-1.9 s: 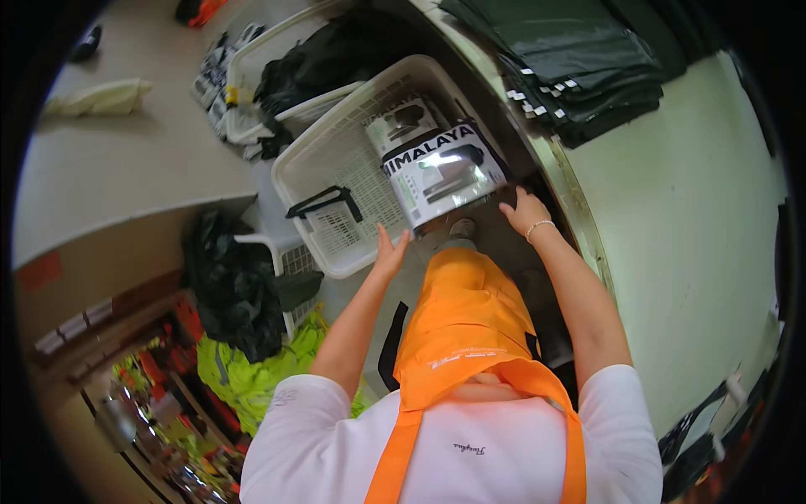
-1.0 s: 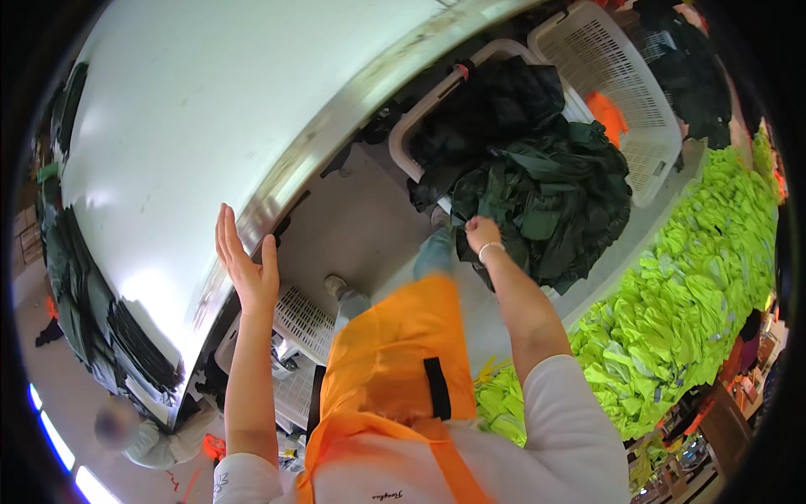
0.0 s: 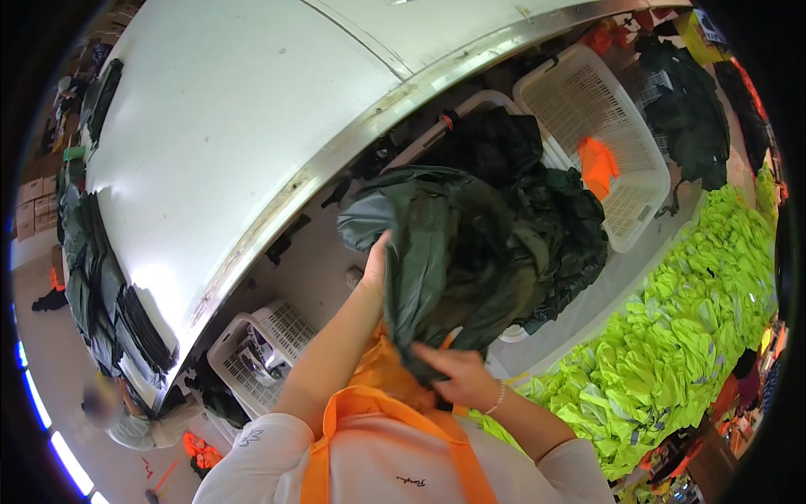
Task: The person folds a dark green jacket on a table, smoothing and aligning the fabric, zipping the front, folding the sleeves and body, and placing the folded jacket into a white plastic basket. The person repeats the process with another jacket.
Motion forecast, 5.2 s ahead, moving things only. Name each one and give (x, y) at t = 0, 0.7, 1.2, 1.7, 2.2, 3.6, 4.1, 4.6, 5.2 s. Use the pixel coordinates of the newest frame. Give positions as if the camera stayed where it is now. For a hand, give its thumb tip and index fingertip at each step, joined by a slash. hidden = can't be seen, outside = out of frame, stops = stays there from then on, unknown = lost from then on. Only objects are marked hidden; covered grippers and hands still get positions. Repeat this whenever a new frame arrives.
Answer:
dark green jacket: (447, 258) (360, 342) (237, 301) (225, 374) (291, 365) (225, 200) (216, 213) (204, 220) (188, 221)
left hand: (393, 228)/(424, 232) (239, 393)/(219, 385) (231, 383)/(184, 329) (165, 467)/(148, 450) (246, 413)/(252, 389) (141, 208)/(140, 221) (166, 269)/(175, 280) (162, 255)/(173, 245) (136, 253)/(143, 242)
right hand: (433, 375)/(414, 347) (351, 362)/(331, 299) (146, 274)/(109, 201) (259, 282)/(244, 213) unknown

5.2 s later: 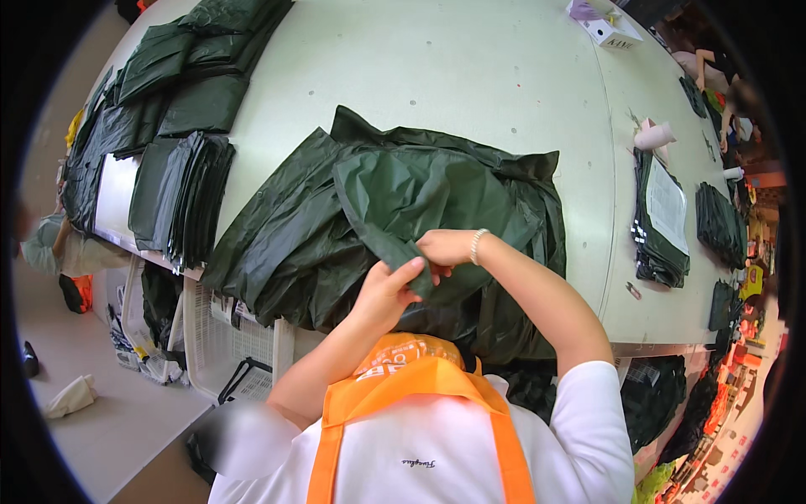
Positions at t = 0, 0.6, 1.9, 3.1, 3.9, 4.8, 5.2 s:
dark green jacket: (409, 227) (412, 233) (403, 244) (435, 244) (420, 243) (414, 238) (400, 240)
small pink thread snips: (633, 291) (633, 291) (633, 291) (633, 291) (572, 216) (449, 158) (446, 161)
left hand: (423, 263)/(432, 257) (373, 194)/(356, 157) (399, 171)/(391, 151) (429, 254)/(437, 216) (443, 178)/(438, 160) (438, 168)/(434, 164) (438, 168)/(435, 164)
right hand: (416, 256)/(426, 275) (507, 288)/(500, 267) (435, 255)/(443, 248) (532, 226)/(530, 222) (564, 219)/(570, 209) (452, 174)/(454, 166) (450, 173)/(453, 167)

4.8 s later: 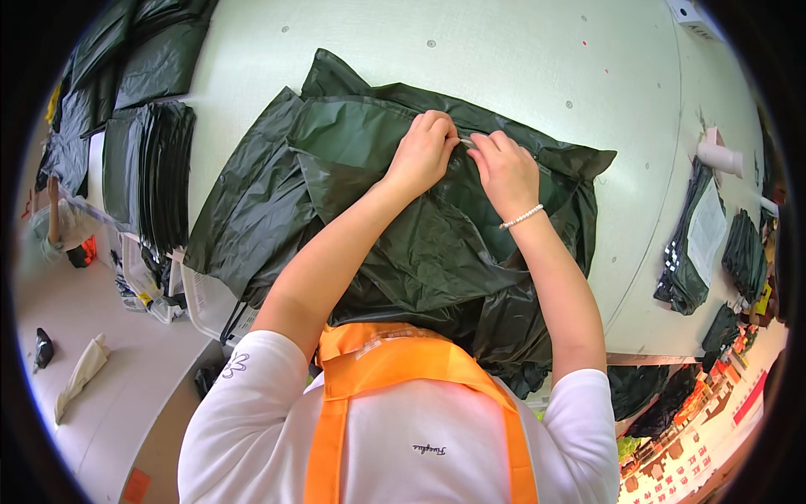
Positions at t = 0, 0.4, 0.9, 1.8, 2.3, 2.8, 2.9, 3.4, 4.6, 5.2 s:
dark green jacket: (416, 214) (399, 213) (409, 210) (422, 218) (413, 219) (403, 218) (407, 217) (404, 222) (407, 221) (413, 224)
small pink thread snips: (470, 142) (464, 143) (620, 219) (621, 270) stops
left hand: (453, 140)/(448, 135) (453, 138)/(450, 132) (320, 317)/(310, 316) (307, 155)/(303, 144) (425, 214)/(450, 199) (429, 191)/(436, 191) (428, 200)/(433, 186) (413, 229)/(408, 218) (430, 191)/(433, 178) (436, 156)/(429, 140)
right hand: (471, 153)/(475, 142) (469, 149)/(474, 141) (608, 211)/(615, 205) (556, 230)/(555, 220) (428, 233)/(433, 210) (437, 226)/(449, 231) (439, 208)/(454, 219) (426, 238)/(434, 224) (442, 183)/(448, 178) (452, 151)/(460, 147)

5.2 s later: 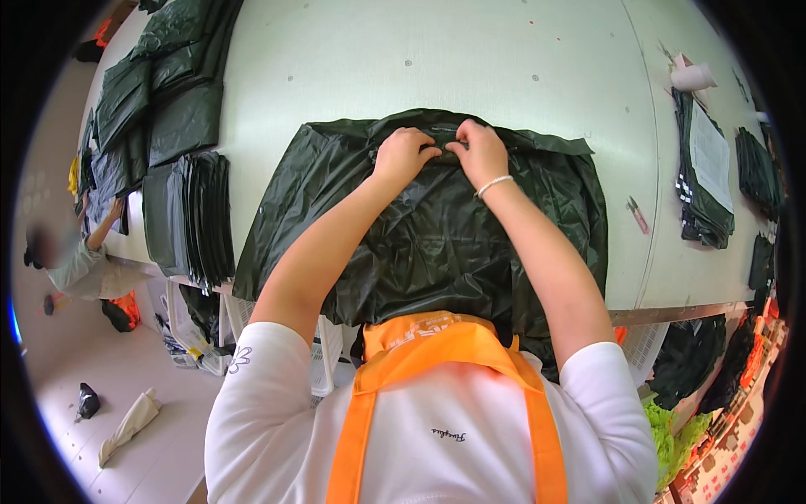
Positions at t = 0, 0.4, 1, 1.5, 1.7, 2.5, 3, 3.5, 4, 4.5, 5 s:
dark green jacket: (435, 220) (433, 213) (442, 212) (433, 207) (430, 208) (455, 208) (469, 204) (446, 212) (437, 207) (413, 204) (422, 205)
small pink thread snips: (637, 215) (637, 215) (637, 215) (637, 215) (637, 215) (637, 215) (637, 215) (633, 199) (629, 183) (415, 97) (413, 105)
left hand: (438, 154)/(430, 143) (416, 119)/(416, 105) (416, 105)/(412, 101) (446, 133)/(451, 104) (472, 141)/(476, 100) (525, 124)/(509, 121) (473, 106)/(464, 108) (357, 119)/(348, 104) (387, 113)/(384, 108) (392, 121)/(385, 117) (393, 121)/(391, 114)
right hand: (450, 146)/(455, 141) (454, 156)/(449, 143) (454, 134)/(456, 130) (461, 106)/(474, 102) (492, 107)/(499, 106) (528, 120)/(531, 118) (531, 119)/(539, 122) (618, 178)/(627, 162) (622, 183)/(628, 179) (423, 110)/(424, 94) (423, 119)/(426, 109)

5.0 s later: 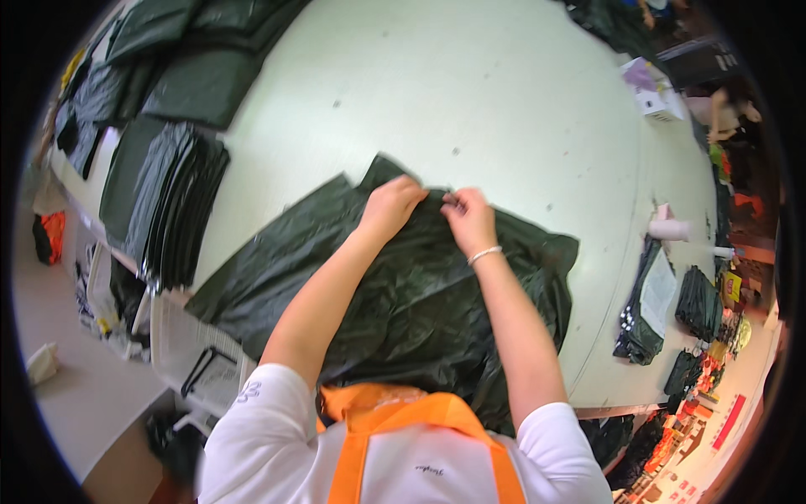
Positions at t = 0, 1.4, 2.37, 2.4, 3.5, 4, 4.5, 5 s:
dark green jacket: (416, 290) (404, 283) (391, 274) (385, 268) (408, 388) (407, 399) (437, 338) (465, 321)
small pink thread snips: (451, 199) (431, 186) (416, 161) (404, 160) (443, 365) (452, 382) (527, 288) (585, 294)
left hand: (420, 200)/(420, 193) (417, 176)/(415, 173) (436, 270)/(423, 265) (437, 297)/(418, 290) (422, 299)/(421, 288) (410, 309)/(413, 295) (335, 211)/(313, 186) (540, 262)/(537, 198)
right hand: (445, 209)/(452, 201) (433, 192)/(440, 185) (401, 169)/(421, 153) (393, 168)/(414, 152) (436, 307)/(455, 294) (436, 319)/(457, 304) (510, 262)/(520, 254) (559, 281)/(566, 279)

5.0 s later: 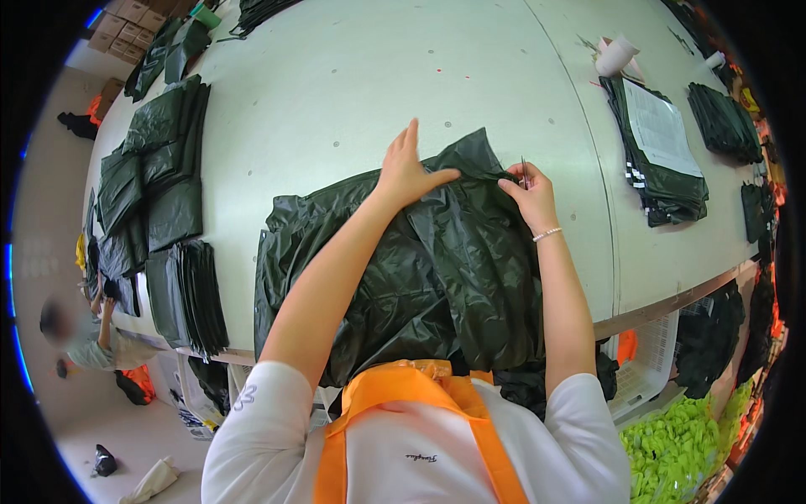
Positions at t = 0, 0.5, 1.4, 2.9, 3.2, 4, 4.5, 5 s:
dark green jacket: (416, 271) (450, 263) (452, 275) (424, 305) (418, 310) (406, 315) stops
small pink thread snips: (524, 175) (535, 159) (555, 145) (501, 218) (496, 201) (467, 246) (457, 238) (439, 247)
left hand: (449, 176)/(409, 127) (497, 148)/(493, 155) (498, 159)/(485, 170) (440, 226)/(443, 218) (430, 240)/(426, 234) (417, 258)/(411, 251) stops
right hand: (499, 182)/(507, 175) (511, 160)/(511, 152) (532, 148)/(528, 156) (460, 235)/(460, 221) (466, 220)/(470, 218) (451, 251)/(456, 252) (461, 248)/(462, 241) (449, 260)/(456, 252)

